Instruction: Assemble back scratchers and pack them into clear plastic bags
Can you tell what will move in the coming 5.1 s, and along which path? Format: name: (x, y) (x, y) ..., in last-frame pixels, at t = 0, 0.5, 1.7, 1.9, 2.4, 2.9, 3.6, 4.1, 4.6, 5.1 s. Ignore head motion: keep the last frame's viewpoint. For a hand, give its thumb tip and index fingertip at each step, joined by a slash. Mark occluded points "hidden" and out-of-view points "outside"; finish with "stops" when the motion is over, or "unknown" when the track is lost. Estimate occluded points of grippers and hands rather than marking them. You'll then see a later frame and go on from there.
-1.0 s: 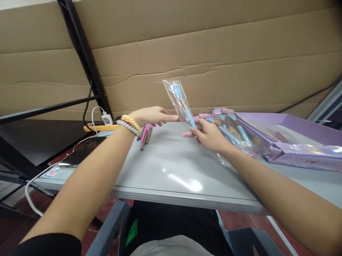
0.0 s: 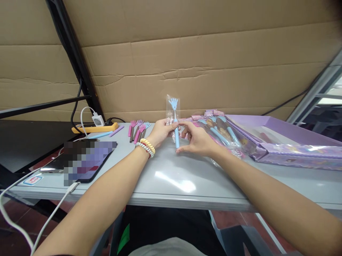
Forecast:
blue back scratcher in a clear plastic bag: (175, 124) (184, 119) (178, 123) (179, 123) (172, 117) (171, 118) (163, 112) (175, 116) (179, 113) (172, 117)
left hand: (182, 123)/(179, 125) (189, 130)/(184, 130) (187, 132)/(182, 138) (189, 133)/(184, 138) (183, 128)/(181, 127) (185, 127)/(182, 125) (176, 122)/(173, 120) (189, 135)/(187, 127) (186, 139)/(186, 127) (168, 137)/(170, 131)
right hand: (176, 152)/(177, 126) (177, 143)/(181, 122) (178, 151)/(176, 127) (180, 148)/(175, 130) (185, 144)/(177, 128) (186, 140)/(180, 130) (181, 149)/(181, 142) (183, 139)/(187, 142) (184, 136)/(192, 140) (190, 132)/(195, 138)

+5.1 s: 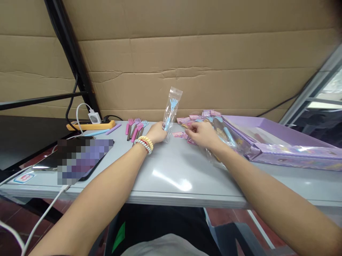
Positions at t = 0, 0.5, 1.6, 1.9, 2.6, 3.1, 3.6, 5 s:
blue back scratcher in a clear plastic bag: (170, 116) hidden (174, 119) (175, 122) (176, 127) (176, 127) (176, 127) (179, 125)
small pink label card: (190, 141) (190, 141) (190, 141) (190, 141) (188, 143) (189, 139) (191, 132) (207, 114)
right hand: (188, 132)/(192, 137) (190, 132)/(193, 137) (189, 141)/(190, 139) (195, 144)/(190, 142) (187, 145)/(188, 143) (189, 142)/(189, 141) (190, 139)/(188, 127) (204, 118)/(202, 121)

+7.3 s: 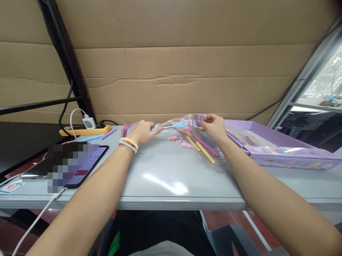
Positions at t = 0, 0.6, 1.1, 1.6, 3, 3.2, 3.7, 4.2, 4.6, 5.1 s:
blue back scratcher in a clear plastic bag: (173, 125) (173, 126) (173, 126) (173, 125) (173, 125) (173, 125) (173, 125) (173, 125) (174, 127) (181, 131)
left hand: (163, 128)/(151, 135) (163, 128)/(151, 135) (163, 128)/(150, 134) (164, 129)/(151, 135) (164, 128)/(152, 136) (164, 128)/(152, 136) (163, 128)/(152, 136) (164, 129)/(152, 136) (165, 130)/(153, 137) (166, 132)/(160, 139)
right hand: (198, 122)/(204, 122) (198, 123)/(208, 123) (197, 122)/(210, 122) (200, 119)/(211, 120) (194, 121)/(201, 123) (196, 120)/(200, 120) (196, 121)/(199, 120) (200, 115)/(201, 118) (194, 122)/(196, 122) (199, 122)/(199, 123)

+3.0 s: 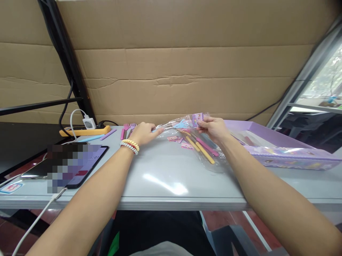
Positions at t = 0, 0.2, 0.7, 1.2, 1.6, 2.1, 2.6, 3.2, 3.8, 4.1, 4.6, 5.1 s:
blue back scratcher in a clear plastic bag: (173, 126) (173, 126) (173, 125) (172, 126) (174, 128) (181, 132) (183, 135) (163, 121) (167, 118) (168, 118) (175, 116) (208, 133)
small pink label card: (198, 119) (197, 118) (196, 119) (195, 119) (197, 121) (201, 120) (203, 118) (157, 97) (157, 96) (156, 98) (160, 96) hidden
left hand: (164, 129)/(152, 136) (164, 129)/(152, 136) (163, 128)/(152, 136) (164, 129)/(152, 136) (165, 130)/(153, 137) (166, 133)/(160, 140) (167, 153)/(173, 150) (176, 140)/(172, 137) (179, 134)/(178, 136) (184, 133)/(183, 138) (188, 130)/(191, 138) (176, 143)/(171, 142)
right hand: (194, 122)/(201, 123) (196, 120)/(200, 120) (196, 121)/(199, 120) (200, 115)/(200, 118) (194, 122)/(196, 122) (199, 122)/(199, 123) (204, 119)/(203, 119) (181, 135)/(184, 133) (172, 146)/(183, 144) (172, 144)/(184, 144) (184, 137)/(194, 144) (212, 144)/(221, 143)

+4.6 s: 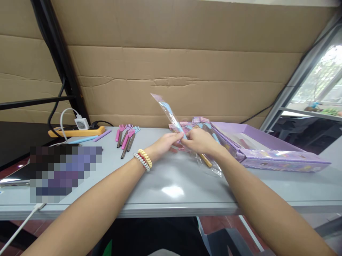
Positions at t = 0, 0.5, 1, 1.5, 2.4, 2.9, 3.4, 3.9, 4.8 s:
blue back scratcher in a clear plastic bag: (173, 118) (205, 135) (204, 136) hidden hidden hidden hidden hidden hidden
blue-headed back scratcher with bare metal shaft: (134, 137) (134, 137) (134, 137) (136, 136) (139, 135) (166, 122) (175, 128) (184, 130) (180, 137)
left hand: (186, 133)/(188, 140) (173, 146)/(168, 144) (172, 149)/(167, 146) (142, 132)/(140, 131) (136, 139)/(135, 138) (157, 131)/(155, 132) (160, 132)/(160, 132) (169, 134)/(170, 135) (171, 129)/(167, 133)
right hand: (181, 140)/(191, 147) (208, 146)/(217, 146) (199, 127)/(207, 133) (173, 145)/(181, 149) (175, 147)/(179, 150) (182, 127)/(189, 117) (183, 126)/(186, 120) (185, 125)/(186, 123) (176, 131)/(177, 137)

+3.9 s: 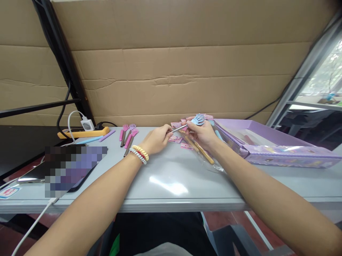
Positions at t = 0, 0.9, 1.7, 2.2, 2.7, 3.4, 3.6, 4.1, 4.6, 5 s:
blue-headed back scratcher with bare metal shaft: (183, 127) (180, 133) (176, 138) (172, 141) (163, 135) (167, 137) (166, 138) (162, 137) (167, 127) (166, 122)
left hand: (171, 132)/(171, 133) (172, 127)/(169, 131) (173, 139)/(175, 136) (172, 142)/(168, 144) (149, 131)/(150, 134) (158, 136)/(156, 138) (158, 138)/(155, 140) (151, 135)/(150, 136) (155, 131)/(155, 120) (176, 127)/(174, 137)
right hand: (186, 122)/(187, 121) (177, 129)/(179, 135) (173, 139)/(175, 143) (174, 142)/(172, 145) (173, 140)/(172, 143) (177, 140)/(181, 146) (176, 141)/(180, 146) (172, 142)/(178, 148) (179, 136)/(182, 143) (173, 132)/(175, 142)

